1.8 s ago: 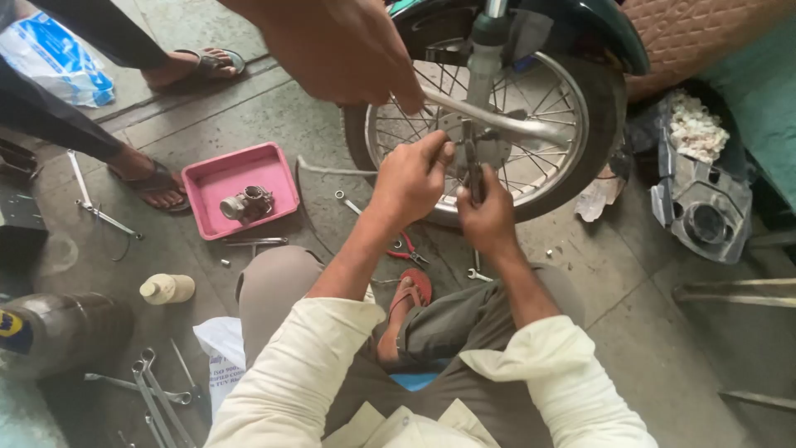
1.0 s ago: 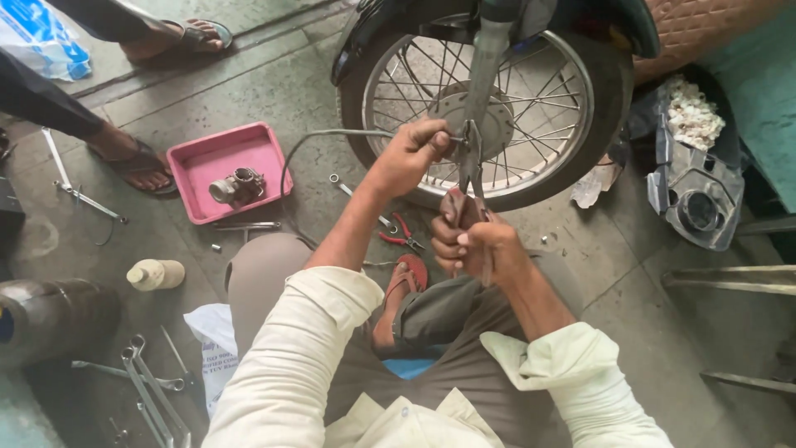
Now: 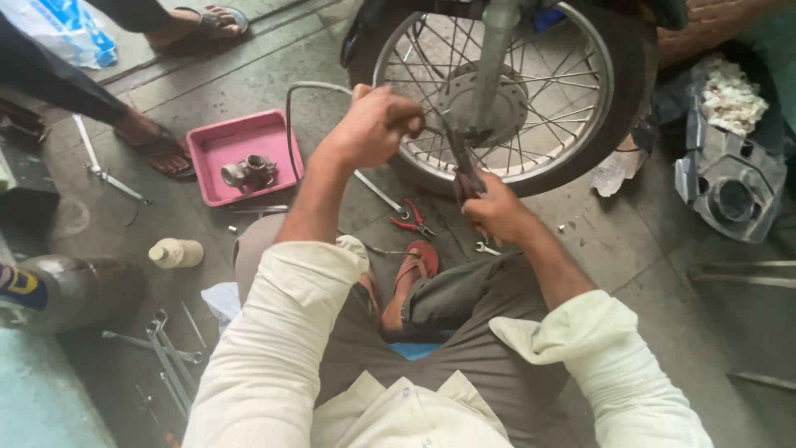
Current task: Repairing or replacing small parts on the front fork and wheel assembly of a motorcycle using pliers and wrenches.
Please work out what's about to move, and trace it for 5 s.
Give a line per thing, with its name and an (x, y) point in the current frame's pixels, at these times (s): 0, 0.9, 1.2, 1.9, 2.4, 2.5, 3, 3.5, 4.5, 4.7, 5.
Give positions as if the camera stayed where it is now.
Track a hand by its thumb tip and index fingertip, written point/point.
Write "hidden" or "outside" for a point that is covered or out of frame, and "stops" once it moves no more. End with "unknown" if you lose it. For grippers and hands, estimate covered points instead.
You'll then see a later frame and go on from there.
dark metal pliers: (461, 159) (461, 151) (465, 181) (485, 127) (487, 184) (489, 156) (534, 128) (516, 180) (515, 105) (500, 126) (517, 233)
grey control cable with black rubber boot: (301, 85) (311, 142) (309, 99) (305, 187) (342, 148) (345, 152) (310, 160) (347, 136) (346, 145) (319, 205) (318, 102)
left hand: (409, 121)/(411, 132) (417, 143)/(416, 145) (431, 131)/(432, 141) (439, 161)/(436, 155) (457, 144)/(470, 157) (457, 134)/(468, 151) (470, 137)/(456, 146) (469, 140)/(478, 144) (470, 124)/(474, 146) (465, 153)/(458, 164) (456, 156)/(459, 163)
right hand: (466, 209)/(463, 199) (472, 181)/(478, 160) (470, 241)/(459, 214) (505, 151)/(510, 127) (462, 247)/(459, 223) (464, 210)/(463, 187) (544, 154)/(549, 129) (494, 253)/(489, 225) (492, 160)/(497, 132) (523, 141)/(530, 113) (533, 274)/(521, 256)

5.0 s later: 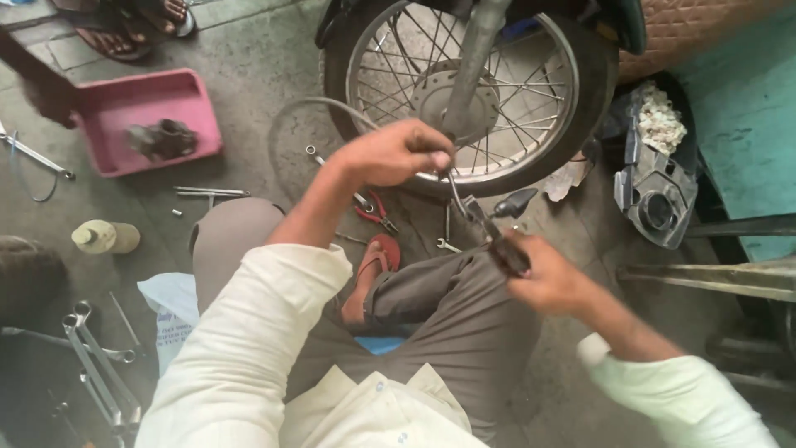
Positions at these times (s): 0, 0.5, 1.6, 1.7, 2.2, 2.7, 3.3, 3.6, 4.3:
dark metal pliers: (498, 240) (498, 127) (533, 185) (502, 190) (506, 198) (509, 176) (498, 195) (491, 176) (492, 178)
grey control cable with black rubber boot: (311, 100) (371, 155) (370, 98) (321, 98) (299, 121) (294, 196) (278, 213) (295, 218) (316, 228)
left hand: (451, 165)/(451, 172) (458, 149)/(448, 157) (487, 161)/(493, 133) (477, 160)/(480, 147) (471, 175)/(480, 162) (463, 187)/(469, 170) (474, 195)/(469, 214) (472, 179)/(468, 180) (472, 181)/(468, 180)
right hand: (512, 281)/(501, 263) (504, 153)/(521, 126) (498, 240)/(501, 209) (482, 246)/(480, 220) (498, 251)/(486, 197) (516, 221)/(527, 144) (501, 228)/(501, 174) (503, 212)/(517, 157) (484, 207)/(480, 210)

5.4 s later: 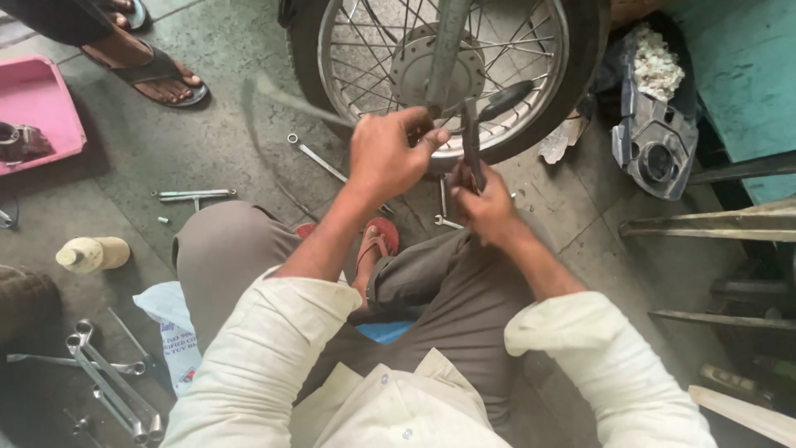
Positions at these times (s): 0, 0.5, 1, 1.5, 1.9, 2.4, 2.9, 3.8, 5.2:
dark metal pliers: (471, 147) (438, 142) (442, 179) (434, 118) (439, 170) (431, 111) (451, 157) (473, 154) (451, 129)
grey control cable with black rubber boot: (280, 96) (225, 106) (290, 112) (257, 166) (279, 122) (256, 166) (296, 117) (266, 83) (279, 167)
left hand: (447, 132)/(430, 129) (398, 113)/(398, 116) (408, 112)/(425, 119) (395, 138)/(396, 138) (405, 112)/(418, 114) (394, 119)/(390, 107) (413, 112)/(415, 116) (448, 131)/(450, 127) (415, 148)/(416, 133)
right hand: (455, 192)/(456, 181) (432, 179)/(434, 172) (438, 236)/(428, 221) (441, 148)/(454, 114) (413, 217)/(410, 203) (439, 160)/(439, 148) (446, 203)/(436, 189) (458, 202)/(451, 160) (452, 141)/(467, 136)

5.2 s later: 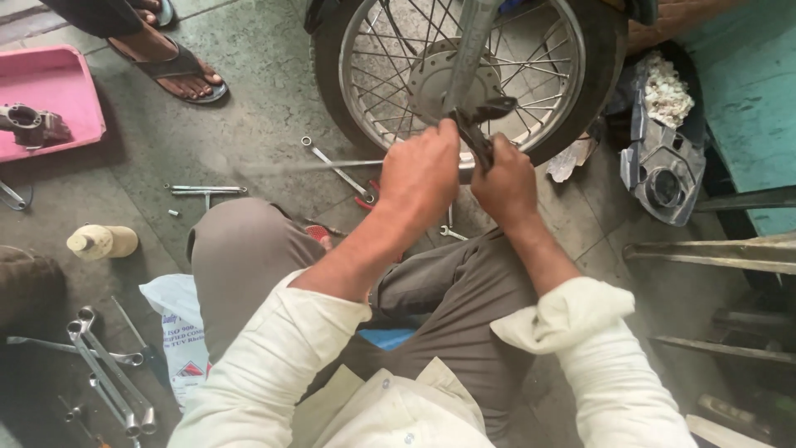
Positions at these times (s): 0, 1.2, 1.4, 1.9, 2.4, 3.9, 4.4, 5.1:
dark metal pliers: (474, 141) (490, 165) (483, 125) (476, 182) (512, 166) (520, 180) (528, 192) (518, 176)
grey control cable with black rubber boot: (305, 165) (335, 121) (339, 157) (326, 128) (345, 118) (341, 97) (328, 94) (305, 104)
left hand: (438, 157)/(441, 143) (458, 138)/(468, 157) (453, 137)/(441, 138) (444, 159)/(450, 169) (473, 152)/(475, 138) (489, 168)/(489, 172) (481, 164)/(481, 169) (475, 155)/(463, 157)
right hand: (474, 153)/(489, 149) (453, 201)/(450, 200) (479, 143)/(489, 146) (449, 236)/(456, 231) (474, 216)/(474, 215) (501, 217)/(489, 191) (515, 223)/(507, 212) (512, 203)/(511, 176)

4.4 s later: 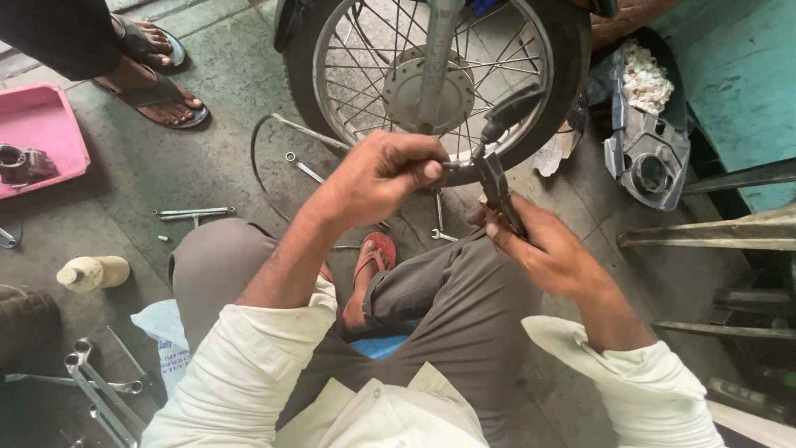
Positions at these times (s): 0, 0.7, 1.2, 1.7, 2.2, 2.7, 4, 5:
dark metal pliers: (498, 193) (488, 177) (454, 202) (459, 144) (434, 204) (456, 140) (486, 165) (479, 217)
grey control cable with black rubber boot: (284, 121) (266, 131) (292, 115) (274, 125) (300, 125) (298, 149) (245, 192) (259, 164)
left hand: (442, 172)/(444, 177) (439, 163)/(429, 165) (418, 155)/(424, 164) (412, 126)/(408, 135) (411, 141)/(419, 150) (413, 131)/(410, 155) (436, 170)/(420, 175) (429, 200)/(438, 188)
right hand: (488, 225)/(481, 214) (486, 205)/(482, 178) (444, 256)/(432, 217) (461, 175)/(462, 141) (423, 256)/(398, 217) (480, 155)/(476, 123) (471, 191)/(475, 168) (469, 243)/(458, 223)

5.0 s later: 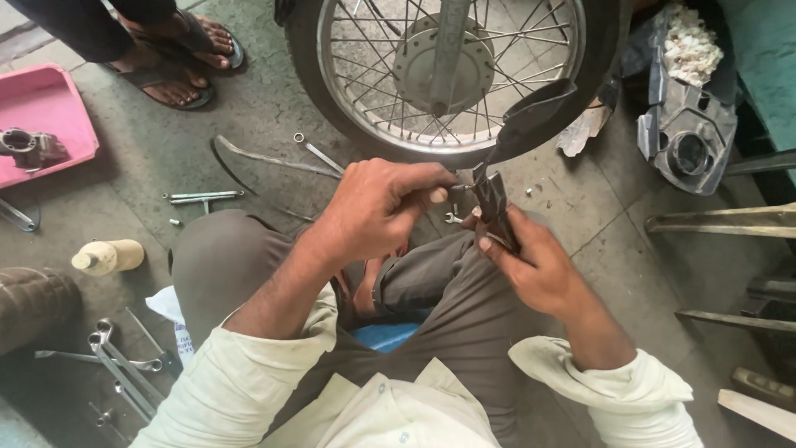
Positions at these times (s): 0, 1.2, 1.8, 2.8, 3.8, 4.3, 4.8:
dark metal pliers: (494, 212) (492, 198) (484, 204) (480, 166) (465, 167) (473, 171) (453, 167)
grey control cable with black rubber boot: (255, 157) (238, 167) (235, 154) (235, 205) (240, 209) (236, 203) (283, 123)
left hand: (439, 197)/(450, 184) (421, 191)/(437, 183) (429, 174)/(432, 167) (431, 168)/(428, 160) (436, 181)/(423, 182) (426, 184)/(421, 184) (426, 144)/(436, 155)
right hand: (482, 240)/(471, 217) (495, 224)/(490, 181) (458, 240)/(470, 230) (475, 187)/(481, 157) (462, 192)/(467, 169) (466, 196)/(473, 192) (421, 207)/(428, 208)

